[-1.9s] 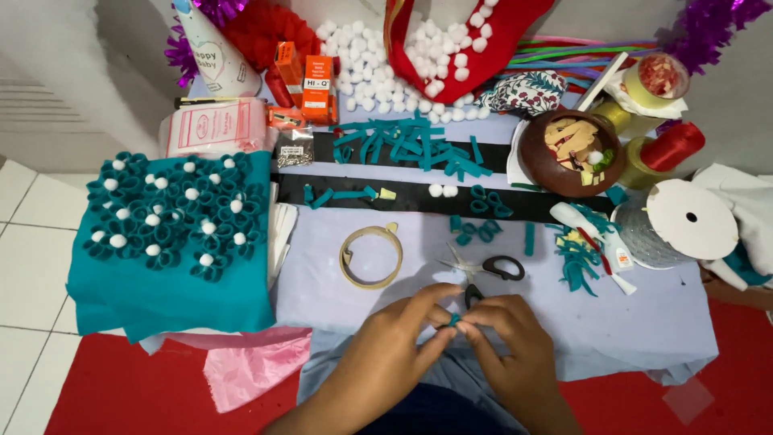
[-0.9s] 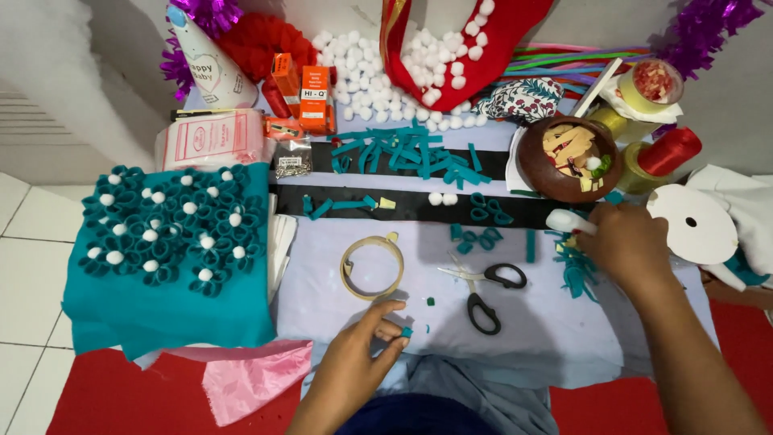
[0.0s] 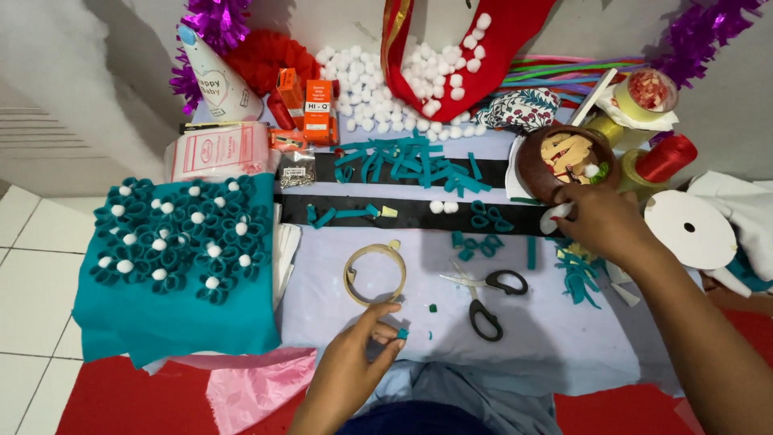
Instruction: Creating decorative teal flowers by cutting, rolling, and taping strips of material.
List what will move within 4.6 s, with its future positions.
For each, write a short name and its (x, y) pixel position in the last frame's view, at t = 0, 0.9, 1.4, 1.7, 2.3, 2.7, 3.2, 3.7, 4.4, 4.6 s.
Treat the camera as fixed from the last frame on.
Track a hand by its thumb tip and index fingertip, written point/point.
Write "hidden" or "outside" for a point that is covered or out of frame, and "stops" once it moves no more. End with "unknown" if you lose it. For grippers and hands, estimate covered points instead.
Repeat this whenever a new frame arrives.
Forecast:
teal felt strip: (402, 334) (468, 349) (489, 378) (480, 367) (473, 351) (478, 356) (480, 360) stops
left hand: (399, 345)/(399, 307) (464, 362)/(459, 308) (483, 391)/(491, 336) (476, 381)/(476, 314) (473, 358)/(478, 343) (480, 363)/(480, 348) (482, 367)/(482, 354) stops
right hand: (559, 222)/(559, 202) (483, 357)/(475, 333) (501, 343)/(503, 329) (507, 361)/(514, 329) (506, 364)/(509, 350) (502, 364)/(503, 357) (503, 362)/(506, 354) (501, 359)/(503, 353) (502, 358)/(501, 351) (503, 360)/(498, 350)

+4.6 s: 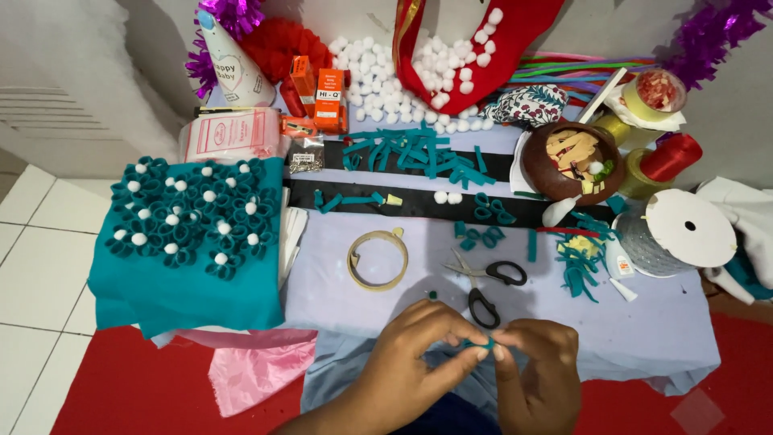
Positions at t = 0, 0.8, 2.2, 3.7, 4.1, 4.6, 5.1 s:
black-handled scissors: (483, 280) (483, 280) (483, 280) (483, 280) (483, 280) (483, 280) (501, 291)
teal felt strip: (482, 344) (485, 356) (519, 234) (490, 224) hidden hidden hidden
left hand: (483, 347)/(484, 340) (477, 356)/(479, 347) (386, 308)/(390, 284) (356, 286)/(357, 268) (357, 285)/(358, 267) (481, 246)/(473, 228) (446, 243)/(452, 241)
right hand: (501, 344)/(496, 335) (485, 361)/(489, 352) (525, 241)/(524, 241) (501, 220)/(485, 218) (504, 202)/(490, 220) (498, 283)/(497, 276) (491, 320)/(511, 293)

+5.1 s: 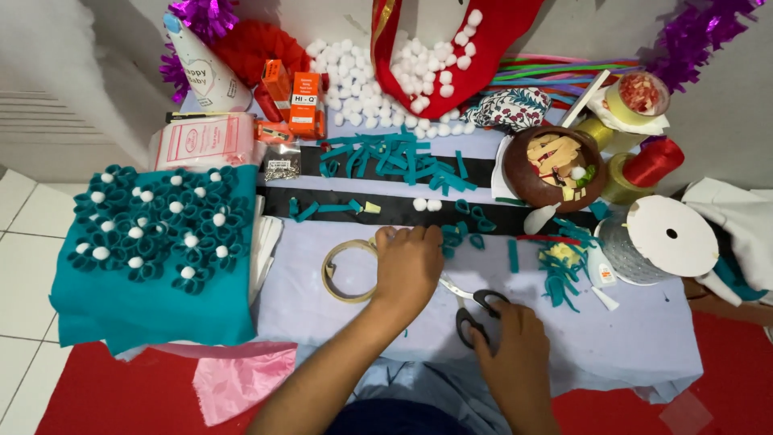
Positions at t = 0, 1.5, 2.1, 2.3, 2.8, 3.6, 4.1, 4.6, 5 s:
black-handled scissors: (475, 306) (516, 295) (508, 295) (510, 298) (510, 301) (484, 314) stops
teal felt loop: hidden hidden (465, 253) (472, 263) (468, 259) (462, 259) (486, 312) (487, 309) (484, 303)
left hand: (427, 251)/(433, 249) (420, 252)/(425, 257) (471, 252)/(467, 257) (469, 250)/(462, 260) (471, 261)/(457, 270) (452, 258)/(460, 247) (479, 311)/(482, 296) (477, 316)/(480, 288) (464, 335)/(468, 282)
right hand: (474, 329)/(494, 301) (503, 315)/(533, 286) (502, 317)/(528, 287) (501, 323)/(530, 291) (510, 324)/(532, 293) (487, 329)/(498, 293) (494, 328)/(507, 310) (502, 326)/(507, 317) (497, 319)/(505, 311)

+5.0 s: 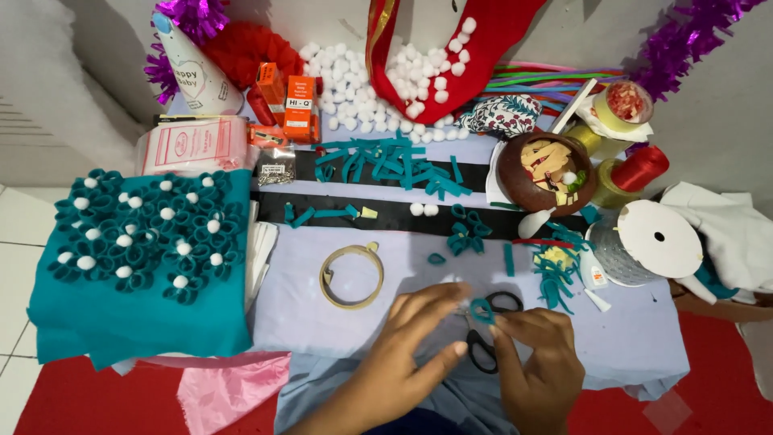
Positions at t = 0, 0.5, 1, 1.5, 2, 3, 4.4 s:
black-handled scissors: (483, 324) (483, 324) (483, 324) (482, 327) (517, 350) (517, 351) (516, 408)
yellow tape roll: (351, 275) (351, 275) (347, 273) (394, 309) (434, 376) (432, 427) outside
teal felt loop: (481, 311) (467, 245) (471, 246) hidden hidden hidden hidden
left hand: (463, 345)/(465, 290) (372, 306)/(377, 285) (373, 298)/(366, 286) (401, 352)/(385, 348) (436, 424)/(421, 406) outside/(455, 374) outside/(470, 353)
right hand: (494, 326)/(502, 319) (465, 237)/(461, 242) (500, 288)/(489, 281) (486, 352)/(502, 317) (481, 390)/(473, 314) (478, 352)/(473, 349) outside/(536, 430)

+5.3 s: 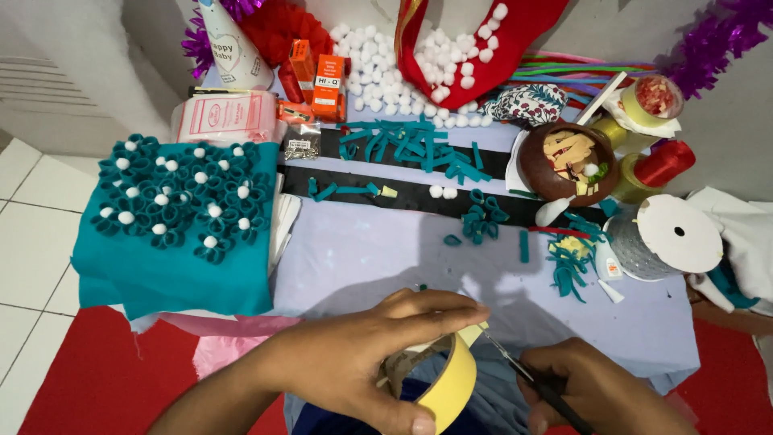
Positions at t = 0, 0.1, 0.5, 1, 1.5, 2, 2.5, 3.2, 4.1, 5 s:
black-handled scissors: (528, 377) (528, 377) (530, 374) (531, 371) (520, 376) (558, 363) (568, 356) (564, 352) (571, 356) (578, 361)
yellow tape roll: (429, 383) (429, 383) (427, 382) (428, 382) (420, 374) (415, 379) (413, 379) (413, 389) stops
small yellow tape piece: hidden hidden hidden hidden hidden (471, 340) (474, 342) (480, 351) (490, 363) (492, 374)
left hand: (426, 427)/(483, 316) (424, 426)/(481, 316) (424, 423)/(481, 312) (426, 423)/(483, 310) (417, 415)/(481, 305) (427, 419)/(491, 319) (433, 413)/(499, 323) (439, 427)/(506, 339) outside/(510, 350) outside/(517, 356)
right hand: (526, 418)/(537, 408) (538, 417)/(537, 406) (525, 415)/(537, 403) (523, 411)/(554, 392) (513, 404)/(529, 405) (585, 398)/(592, 380) (590, 425)/(611, 376) (587, 413)/(608, 369) (589, 418)/(622, 362) (602, 393)/(633, 358)

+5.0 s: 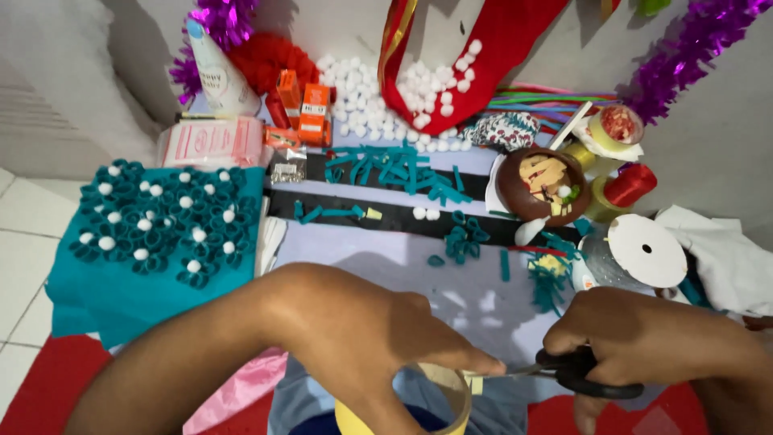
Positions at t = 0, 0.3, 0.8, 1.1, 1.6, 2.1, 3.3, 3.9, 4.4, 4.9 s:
black-handled scissors: (556, 370) (533, 364) (490, 340) (465, 346) (465, 330) (443, 316) (439, 297) stops
yellow tape roll: (405, 404) (393, 376) (353, 285) (344, 285) stops
teal felt strip: hidden hidden hidden hidden hidden hidden (419, 176) (447, 307) (446, 329) (450, 333)
small yellow tape piece: (476, 384) (477, 368) (479, 299) (451, 312) (394, 280) (293, 241) (303, 242) (395, 280) (432, 290) (430, 301)
left hand: outside/(500, 368) (421, 422)/(474, 318) (393, 309)/(374, 242) (436, 321)/(440, 307) (388, 294)/(401, 281) (311, 270)/(292, 241) (314, 265)/(304, 242) (389, 297)/(393, 281) (440, 325)/(430, 291) (441, 331)/(430, 311)
right hand: (583, 402)/(609, 367) outside/(573, 378) (479, 367)/(473, 348) (448, 385)/(456, 353) (455, 358)/(479, 323) (447, 331)/(462, 300) (419, 173)/(420, 156) (454, 319)/(443, 309) (448, 348)/(436, 344) (455, 341)/(454, 341)

